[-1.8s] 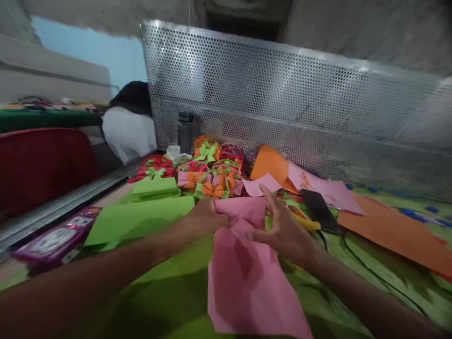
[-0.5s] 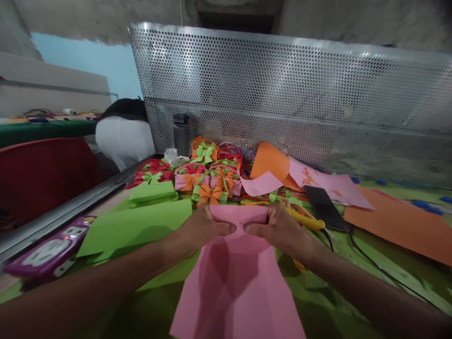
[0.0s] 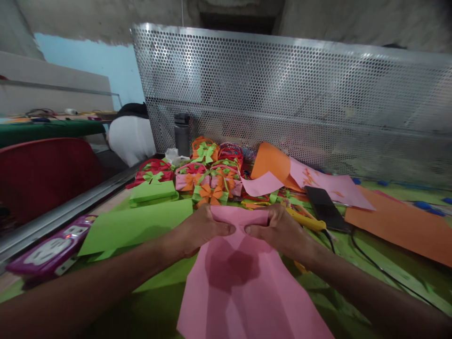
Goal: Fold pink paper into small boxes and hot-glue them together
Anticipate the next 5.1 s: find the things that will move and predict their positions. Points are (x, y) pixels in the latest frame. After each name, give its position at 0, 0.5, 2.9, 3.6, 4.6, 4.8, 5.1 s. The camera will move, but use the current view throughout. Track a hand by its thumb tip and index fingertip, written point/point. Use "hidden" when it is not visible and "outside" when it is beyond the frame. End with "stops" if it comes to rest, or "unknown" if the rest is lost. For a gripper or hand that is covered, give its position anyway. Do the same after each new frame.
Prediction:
pink creased paper sheet: (244, 280) (253, 284) (260, 252) (262, 261) (251, 265) (251, 269) (252, 273)
left hand: (239, 233)/(242, 225) (238, 230)/(236, 221) (220, 213)/(226, 204) (220, 221)/(228, 220) (215, 219)/(225, 224) (217, 222)/(226, 228) (220, 225)/(229, 231)
right hand: (250, 229)/(258, 235) (258, 230)/(254, 228) (275, 214)/(272, 216) (269, 217)/(264, 223) (275, 229)/(263, 237) (276, 235)/(262, 243) (250, 228)/(268, 242)

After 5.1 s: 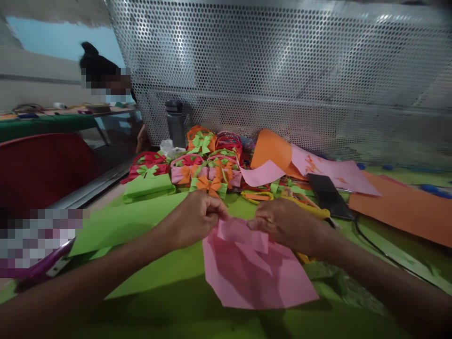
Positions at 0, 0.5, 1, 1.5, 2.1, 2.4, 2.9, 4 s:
pink creased paper sheet: (253, 266) (251, 271) (250, 274) (244, 272) (247, 279) (245, 285) (239, 277) (235, 239)
left hand: (218, 218)/(228, 224) (218, 221)/(232, 227) (220, 221)/(232, 227) (226, 225)/(222, 238) (223, 220)/(223, 234) (232, 230)/(225, 239) (232, 230)/(218, 241) (214, 205)/(228, 209)
right hand: (250, 220)/(270, 234) (246, 224)/(258, 240) (243, 225)/(252, 236) (245, 225)/(249, 235) (248, 223)/(252, 232) (248, 230)/(244, 236) (241, 228)/(244, 235) (251, 208)/(254, 217)

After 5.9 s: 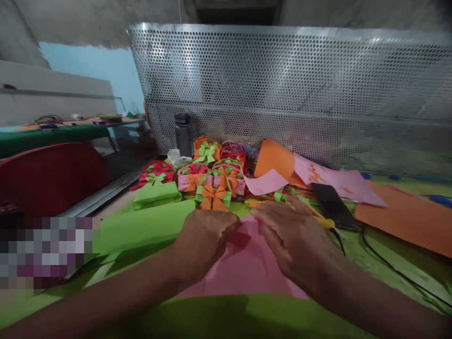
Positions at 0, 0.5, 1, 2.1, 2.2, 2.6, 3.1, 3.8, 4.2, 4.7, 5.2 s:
pink creased paper sheet: (246, 262) (251, 266) (250, 268) (253, 244) (251, 241) (254, 250) (256, 266) (277, 277) (269, 277) (268, 278) (271, 272)
left hand: (236, 224)/(228, 241) (236, 227)/(232, 236) (236, 228)/(230, 238) (246, 204)/(241, 214) (245, 202)/(240, 211) (244, 215)/(238, 219) (244, 226)/(244, 230) (248, 231)/(246, 237) (256, 226)/(258, 231) (252, 225)/(256, 231) (244, 219)/(248, 223)
right hand: (261, 227)/(255, 231) (261, 225)/(261, 237) (253, 230)/(251, 228) (270, 205)/(269, 213) (276, 207)/(269, 212) (279, 212)/(279, 223) (275, 224)/(282, 232) (268, 231)/(276, 240) (270, 226)/(272, 233) (272, 225)/(276, 232) (273, 222)/(281, 229)

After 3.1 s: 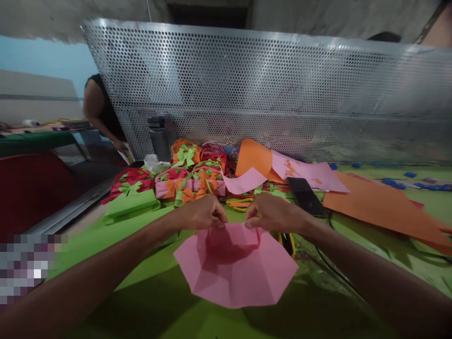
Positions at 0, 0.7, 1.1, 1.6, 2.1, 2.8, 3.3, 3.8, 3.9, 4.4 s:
pink creased paper sheet: (235, 265) (254, 272) (247, 273) (246, 275) (248, 269) (251, 260) (241, 257) (227, 264) (222, 267) (226, 254)
left hand: (224, 227)/(224, 231) (227, 232)/(226, 238) (234, 226)/(237, 230) (231, 226)/(235, 231) (223, 220)/(227, 224) (224, 201)/(229, 207) (228, 219)/(224, 224) (230, 218)/(236, 218) (232, 223)/(241, 223) (232, 220)/(226, 230)
right hand: (252, 222)/(258, 229) (246, 230)/(253, 237) (247, 224)/(249, 231) (249, 223)/(252, 230) (249, 220)/(256, 227) (248, 220)/(253, 227) (252, 214)/(263, 219) (247, 222)/(247, 230) (246, 223)/(245, 230) (255, 220)/(255, 227)

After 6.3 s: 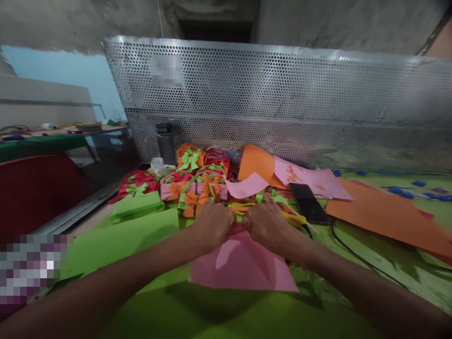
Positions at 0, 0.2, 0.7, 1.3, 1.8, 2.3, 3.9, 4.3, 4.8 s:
pink creased paper sheet: (242, 263) (243, 263) (238, 256) (234, 255) (235, 262) (246, 248) (257, 274) (258, 275) (241, 255)
left hand: (230, 222)/(225, 230) (233, 224)/(227, 232) (225, 219)/(227, 227) (225, 217)/(227, 223) (227, 221)/(228, 228) (225, 211)/(220, 219) unknown
right hand: (252, 222)/(251, 230) (253, 221)/(251, 230) (252, 216)/(247, 222) (254, 215)/(248, 220) (252, 221)/(246, 225) (256, 212)/(257, 216) (243, 217)/(247, 227) (240, 213)/(243, 222) (246, 206)/(253, 222)

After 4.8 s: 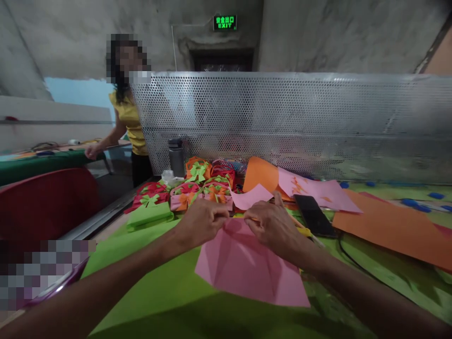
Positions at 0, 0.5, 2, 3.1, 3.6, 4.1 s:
pink creased paper sheet: (246, 266) (226, 261) (224, 265) (233, 215) (213, 208) (225, 205)
left hand: (221, 218)/(226, 226) (203, 222)/(206, 229) (232, 221)/(229, 231) (228, 216)/(227, 215) (236, 226)/(237, 221) (253, 229)/(252, 230)
right hand: (250, 218)/(257, 233) (249, 221)/(252, 234) (247, 213)/(244, 224) (239, 248)/(234, 254) (240, 215)/(246, 228) (248, 204)/(246, 212)

